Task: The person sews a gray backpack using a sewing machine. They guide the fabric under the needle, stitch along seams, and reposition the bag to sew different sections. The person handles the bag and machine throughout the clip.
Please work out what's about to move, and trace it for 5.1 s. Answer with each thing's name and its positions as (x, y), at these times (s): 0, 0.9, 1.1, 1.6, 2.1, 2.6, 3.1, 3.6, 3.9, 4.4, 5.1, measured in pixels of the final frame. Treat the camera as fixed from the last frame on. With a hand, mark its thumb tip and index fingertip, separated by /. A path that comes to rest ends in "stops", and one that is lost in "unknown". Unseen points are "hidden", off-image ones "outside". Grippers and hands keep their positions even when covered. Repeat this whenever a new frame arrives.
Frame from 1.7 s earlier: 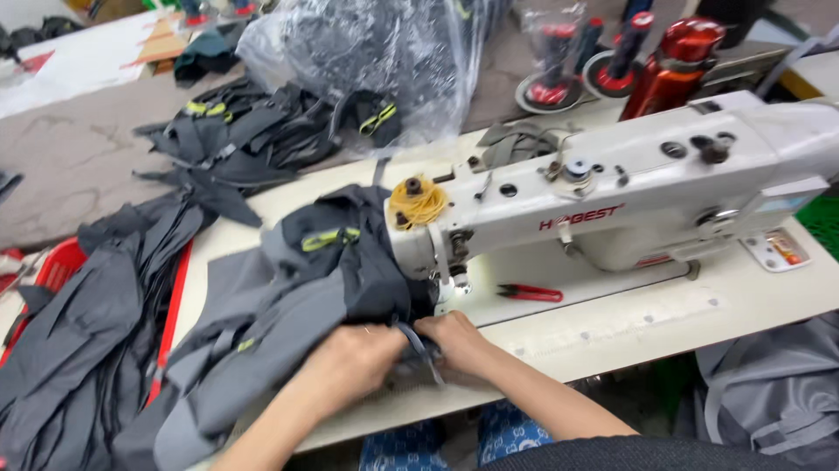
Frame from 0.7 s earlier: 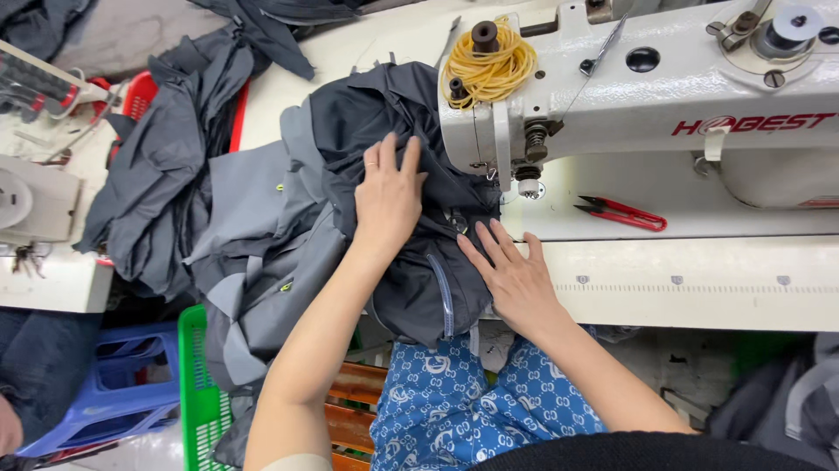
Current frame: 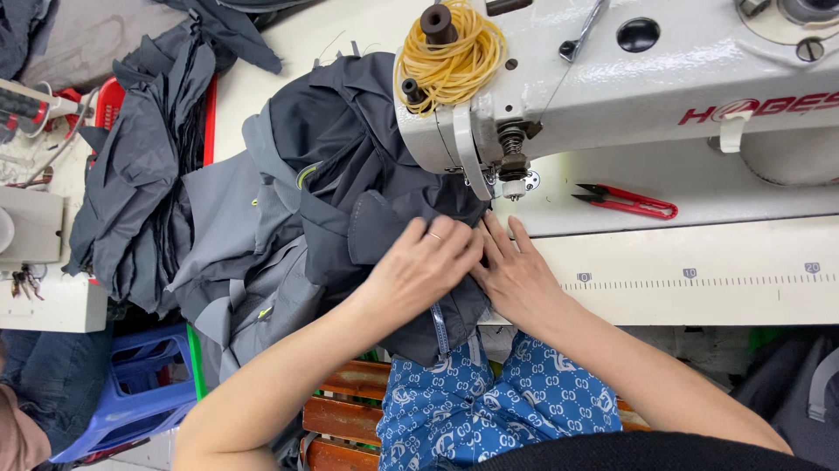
gray backpack with lime zipper accents: (330, 216) (343, 204) (343, 202) (342, 205) (343, 196) (340, 198) (339, 199) (338, 203) (338, 208) stops
left hand: (454, 247)/(465, 242) (464, 213)/(455, 225) (470, 215)/(454, 231) (481, 219)/(467, 235) (463, 215)/(458, 218) (464, 217)/(456, 225) (458, 218)/(449, 231) (470, 215)/(471, 215) (474, 230)/(471, 236) stops
right hand: (475, 271)/(465, 253) (485, 263)/(467, 248) (490, 262)/(472, 251) (499, 263)/(481, 252) (489, 255)/(480, 238) (493, 261)/(476, 237) (496, 263)/(473, 233) (493, 275)/(473, 235) (494, 269)/(477, 240) (492, 270)/(482, 244) (496, 270)/(487, 254)

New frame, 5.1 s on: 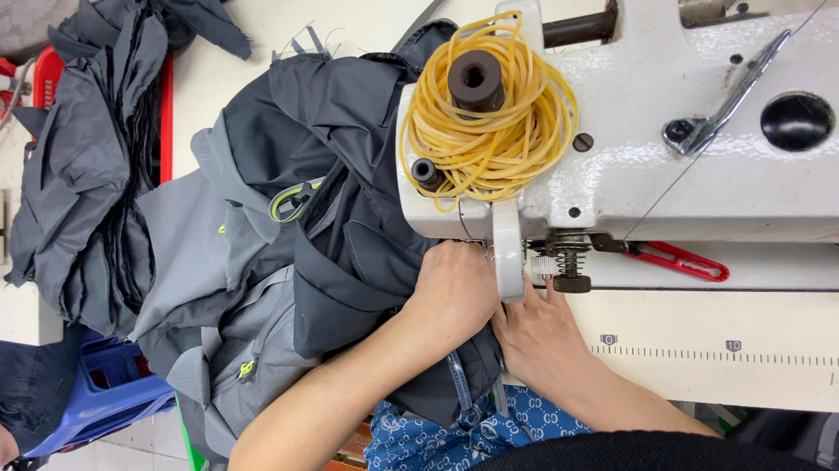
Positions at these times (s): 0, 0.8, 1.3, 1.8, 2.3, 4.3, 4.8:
gray backpack with lime zipper accents: (321, 246) (318, 244) (318, 248) (315, 247) (313, 251) (312, 264) (311, 266)
left hand: (488, 274)/(484, 279) (480, 276)/(483, 287) (492, 273)/(492, 283) (483, 267)/(488, 268) (493, 265)/(497, 240) (487, 266)/(500, 248) (485, 271)/(496, 239)
right hand: (508, 320)/(498, 299) (505, 320)/(493, 297) (506, 318)/(497, 293) (503, 311)/(488, 287) (504, 308)/(490, 281) unknown

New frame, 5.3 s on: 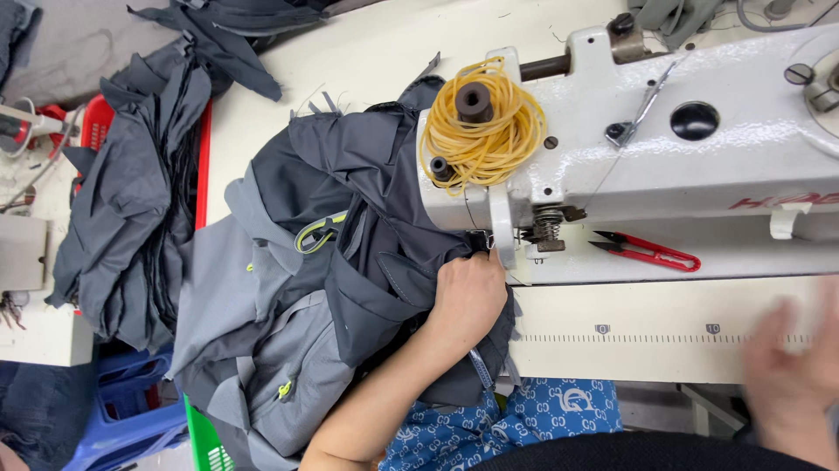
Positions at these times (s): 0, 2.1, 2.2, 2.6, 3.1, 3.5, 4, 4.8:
left hand: (489, 268)/(494, 252) (498, 278)/(500, 282) (501, 276)/(501, 283) (491, 264)/(492, 260) (491, 271)/(480, 288) (476, 261)/(476, 256) (489, 276)/(481, 285) (467, 252)/(464, 261)

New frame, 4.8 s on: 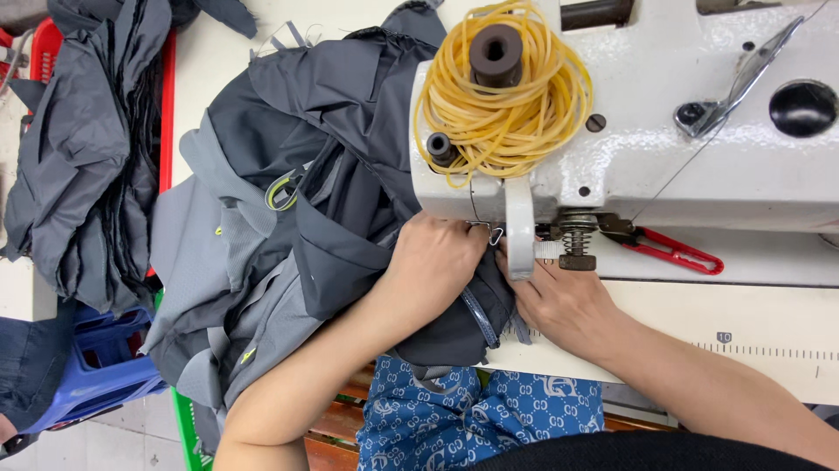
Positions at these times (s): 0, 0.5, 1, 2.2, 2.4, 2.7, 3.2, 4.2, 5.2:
gray backpack with lime zipper accents: (321, 229) (323, 233) (326, 231) (332, 234) (333, 232) (335, 242) (329, 239) (320, 224) (326, 225)
left hand: (470, 236)/(465, 245) (482, 251)/(484, 254) (468, 258)/(469, 245) (510, 290)/(521, 264) (502, 306)/(503, 284) (474, 277)/(471, 262) (489, 257)/(482, 275) (468, 238)/(474, 229) (489, 262)/(494, 253)
right hand: (523, 286)/(514, 272) (516, 283)/(507, 271) (517, 273)/(499, 262) (519, 291)/(511, 276) (512, 301)/(505, 280) (512, 299)/(495, 274) (512, 315)/(502, 286) (515, 287)/(496, 264) (498, 317)/(495, 309)

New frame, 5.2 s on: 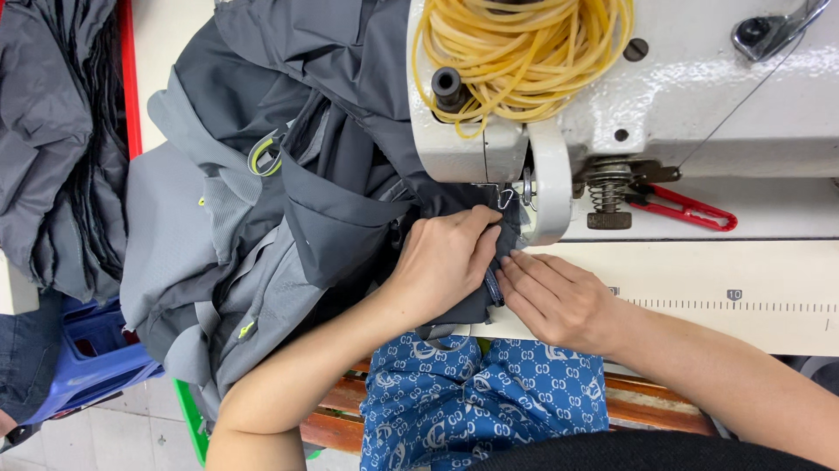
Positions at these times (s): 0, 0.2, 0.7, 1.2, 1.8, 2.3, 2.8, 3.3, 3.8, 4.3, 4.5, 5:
gray backpack with lime zipper accents: (312, 196) (315, 195) (320, 195) (310, 188) (332, 204) (316, 206) (306, 187) (306, 192) (306, 186) stops
left hand: (491, 229)/(496, 218) (476, 218)/(485, 209) (481, 220)/(470, 235) (499, 226)/(484, 240) (496, 225)/(501, 224) (482, 213)/(463, 207) (495, 217)/(491, 226) (485, 230)/(477, 248) (485, 226)/(483, 221) (493, 212)/(488, 221) (491, 216)/(485, 225) (491, 220)/(485, 223)
right hand: (503, 286)/(498, 278) (503, 284)/(498, 278) (515, 267)/(505, 256) (506, 272)/(491, 249) (513, 278)/(502, 264) (510, 275)/(499, 244) (501, 278)/(489, 249) (501, 282)/(497, 263) (509, 270)/(496, 238) (500, 263)/(504, 251) (503, 265)/(506, 254) (510, 246)/(488, 217)

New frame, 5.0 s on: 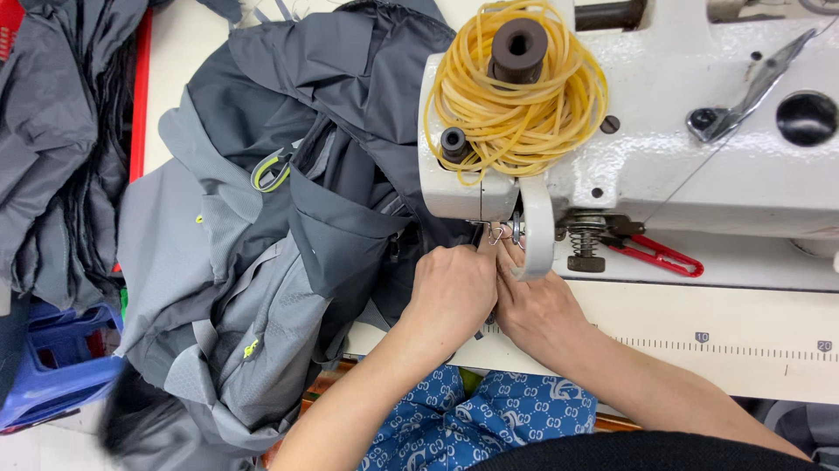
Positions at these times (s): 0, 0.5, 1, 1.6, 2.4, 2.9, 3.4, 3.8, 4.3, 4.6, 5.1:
gray backpack with lime zipper accents: (312, 212) (315, 212) (311, 213) (325, 216) (306, 202) (302, 203) (271, 166) (282, 174) (275, 179) (297, 207) (312, 208)
left hand: (488, 258)/(482, 260) (491, 257)/(487, 265) (484, 249)/(478, 246) (482, 246)/(478, 251) (477, 259)/(492, 228) (286, 312)/(286, 281) (416, 329)/(421, 319) (438, 322)/(444, 318) (405, 250)/(401, 258) (413, 373)/(401, 372) (491, 304)/(523, 284)
right hand: (504, 283)/(486, 255) (510, 295)/(514, 289) (489, 295)/(492, 279) (506, 285)/(500, 277) (487, 279)/(478, 264) (496, 277)/(481, 274) (485, 259)/(477, 238) (498, 243)/(490, 239) (504, 253)/(489, 244) (472, 304)/(458, 290) (482, 306)/(481, 297)

